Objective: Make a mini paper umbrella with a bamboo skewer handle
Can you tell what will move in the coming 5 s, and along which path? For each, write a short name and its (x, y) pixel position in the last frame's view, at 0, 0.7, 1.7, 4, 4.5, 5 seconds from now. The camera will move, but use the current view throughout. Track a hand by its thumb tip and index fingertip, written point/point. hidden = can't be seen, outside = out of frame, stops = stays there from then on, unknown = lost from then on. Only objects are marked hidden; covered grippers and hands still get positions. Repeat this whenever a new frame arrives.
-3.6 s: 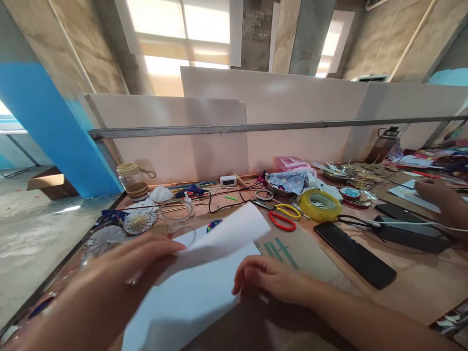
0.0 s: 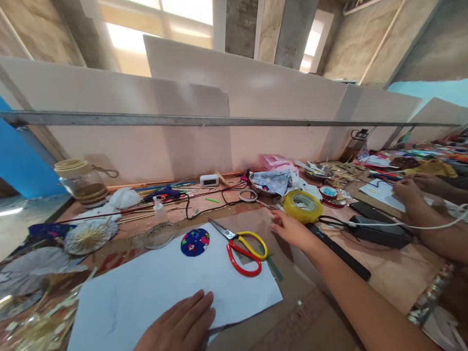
large white paper sheet: (161, 290) (155, 337) (162, 343) (176, 318) stops
translucent plastic mat: (219, 283) (218, 301) (230, 303) (217, 275) stops
left hand: (197, 328)/(215, 311) (117, 301)/(121, 269) (116, 299)/(126, 275) unknown
right hand: (275, 224)/(270, 212) (280, 227)/(273, 223) (285, 228)/(280, 229) (262, 244)/(262, 228) (276, 218)/(273, 213) (244, 242)/(242, 220)

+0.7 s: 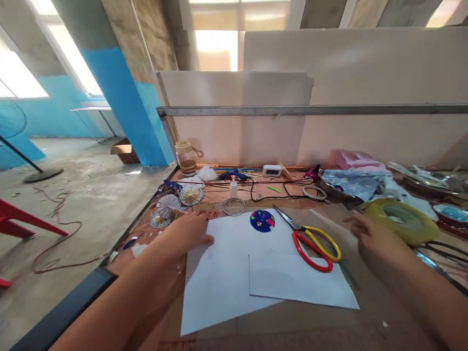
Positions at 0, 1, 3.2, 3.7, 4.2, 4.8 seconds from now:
large white paper sheet: (238, 268) (244, 274) (259, 262) stops
translucent plastic mat: (282, 268) (293, 274) (284, 247) stops
right hand: (355, 229)/(344, 223) (362, 232)/(353, 232) (329, 239)/(330, 223) (355, 217)/(349, 211) (308, 230)/(305, 210) (322, 247)/(315, 223)

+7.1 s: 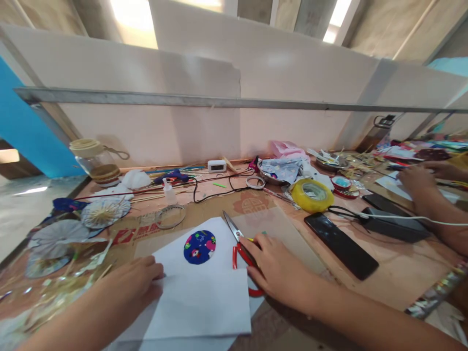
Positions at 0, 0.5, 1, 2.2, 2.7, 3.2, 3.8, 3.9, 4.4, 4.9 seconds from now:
small folded white paper: (201, 304) (213, 327) stops
red and yellow scissors: (244, 252) (272, 228) (268, 232) (259, 244) stops
blue floral mini umbrella canopy: (200, 247) (198, 250) (197, 253) hidden hidden hidden (194, 244) (195, 243) (193, 247) (186, 240)
clear plastic triangle ruler: hidden hidden hidden hidden hidden hidden hidden hidden (269, 183) (273, 195)
left hand: (161, 282)/(160, 282) (195, 275)/(201, 257) (193, 263)/(198, 244) unknown
right hand: (250, 268)/(241, 241) (278, 230)/(269, 218) (276, 236)/(263, 223) (283, 227)/(272, 214) (279, 202)/(281, 197) (274, 193)/(275, 191) (272, 199)/(273, 193) unknown

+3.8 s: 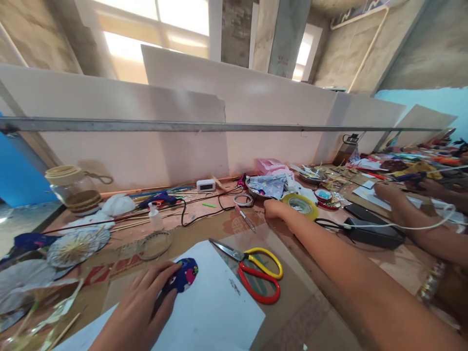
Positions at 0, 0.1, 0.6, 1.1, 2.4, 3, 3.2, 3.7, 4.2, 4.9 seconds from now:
small folded white paper: outside outside outside outside outside outside outside (210, 309) (230, 312) (228, 314)
blue floral mini umbrella canopy: (182, 275) (183, 274) (183, 278) (175, 270) (167, 291) (187, 274) (216, 249) stops
clear plastic triangle ruler: hidden hidden (259, 201) (263, 213) (223, 259) (214, 252) (228, 229) (239, 265) (205, 341) (195, 323)
left hand: (173, 287)/(180, 266) (173, 288)/(180, 266) (173, 289)/(182, 269) (165, 281)/(173, 261) (159, 275)/(164, 275) (160, 284)/(165, 267) outside/(182, 309) (187, 342)/(193, 302) outside outside/(204, 335)

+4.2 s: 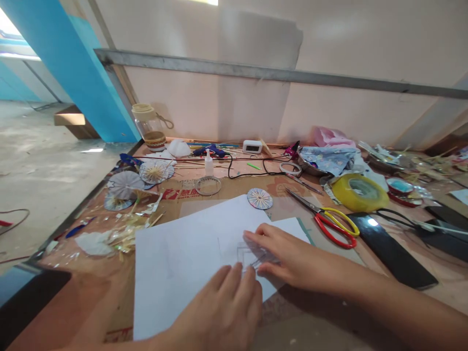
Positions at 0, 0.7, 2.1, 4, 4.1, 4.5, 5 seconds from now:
small folded white paper: (267, 248) (259, 244) (263, 242) (255, 258) (257, 266) (253, 266) (261, 264)
clear plastic triangle ruler: (249, 257) (238, 245) (243, 242) hidden hidden (255, 244) (251, 246)
left hand: (248, 300)/(253, 279) (241, 276)/(245, 254) (233, 266)/(242, 250) unknown
right hand: (263, 263)/(244, 237) (269, 244)/(258, 237) (287, 222)/(278, 220) (270, 287)/(249, 255) (275, 301)/(248, 268) (258, 315)/(240, 272) (276, 308)/(274, 322)

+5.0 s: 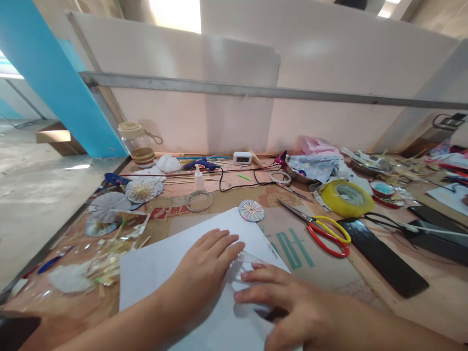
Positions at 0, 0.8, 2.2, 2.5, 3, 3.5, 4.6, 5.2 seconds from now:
small folded white paper: (256, 288) (274, 278) (261, 263) stops
left hand: (225, 260)/(243, 247) (235, 289)/(244, 260) (244, 305)/(250, 276) (245, 305)/(248, 275) (244, 303)/(247, 274) (244, 305)/(248, 274) (243, 303)/(248, 277) (243, 302)/(248, 276)
right hand: (273, 339)/outside (274, 249)/(270, 249) (275, 233)/(277, 237) stops

